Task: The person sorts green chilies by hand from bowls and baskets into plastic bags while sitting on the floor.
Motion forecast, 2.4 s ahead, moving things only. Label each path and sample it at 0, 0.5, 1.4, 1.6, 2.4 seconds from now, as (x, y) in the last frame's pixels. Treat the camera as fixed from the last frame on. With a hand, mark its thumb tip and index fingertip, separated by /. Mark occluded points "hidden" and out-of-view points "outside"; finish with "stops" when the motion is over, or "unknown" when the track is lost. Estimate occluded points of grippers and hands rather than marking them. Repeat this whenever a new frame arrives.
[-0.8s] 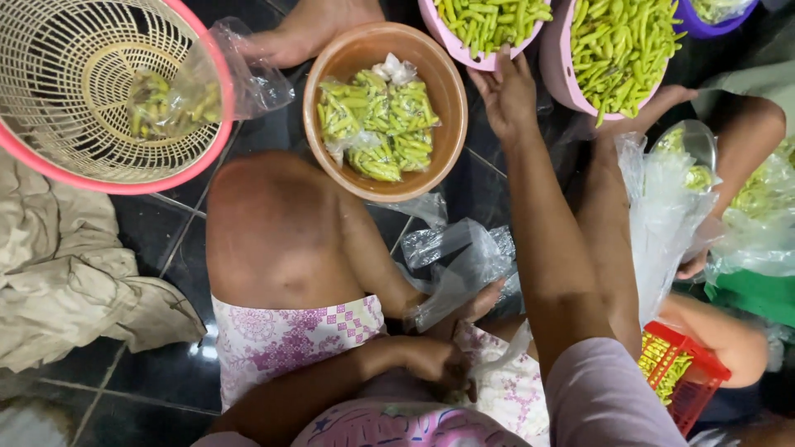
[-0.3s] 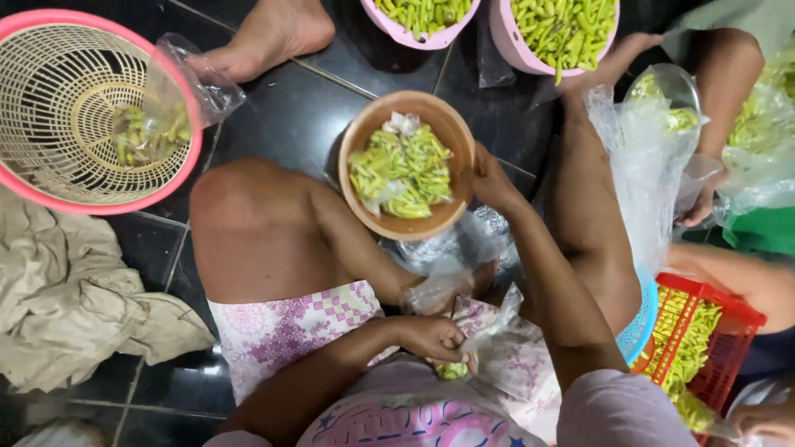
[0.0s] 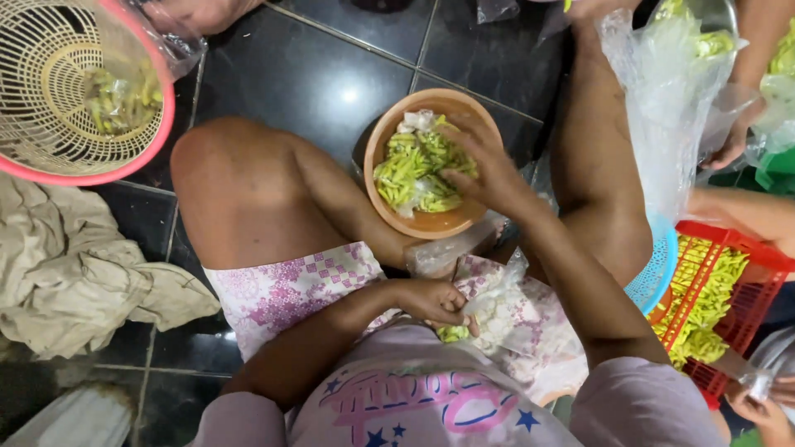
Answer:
small packet of green chilies: hidden (445, 166) (430, 210) (428, 212) (520, 124)
small packet of green chilies: hidden hidden (389, 184) (394, 186) (558, 80)
left hand: (463, 325)/(461, 335) (457, 326)/(448, 333) (443, 317)/(428, 318) (449, 316)/(432, 317) (452, 323)/(435, 332)
right hand: (442, 172)/(438, 128) (402, 179)/(384, 161) (416, 202)/(397, 158) (425, 199)/(409, 160) (501, 141)/(510, 111)

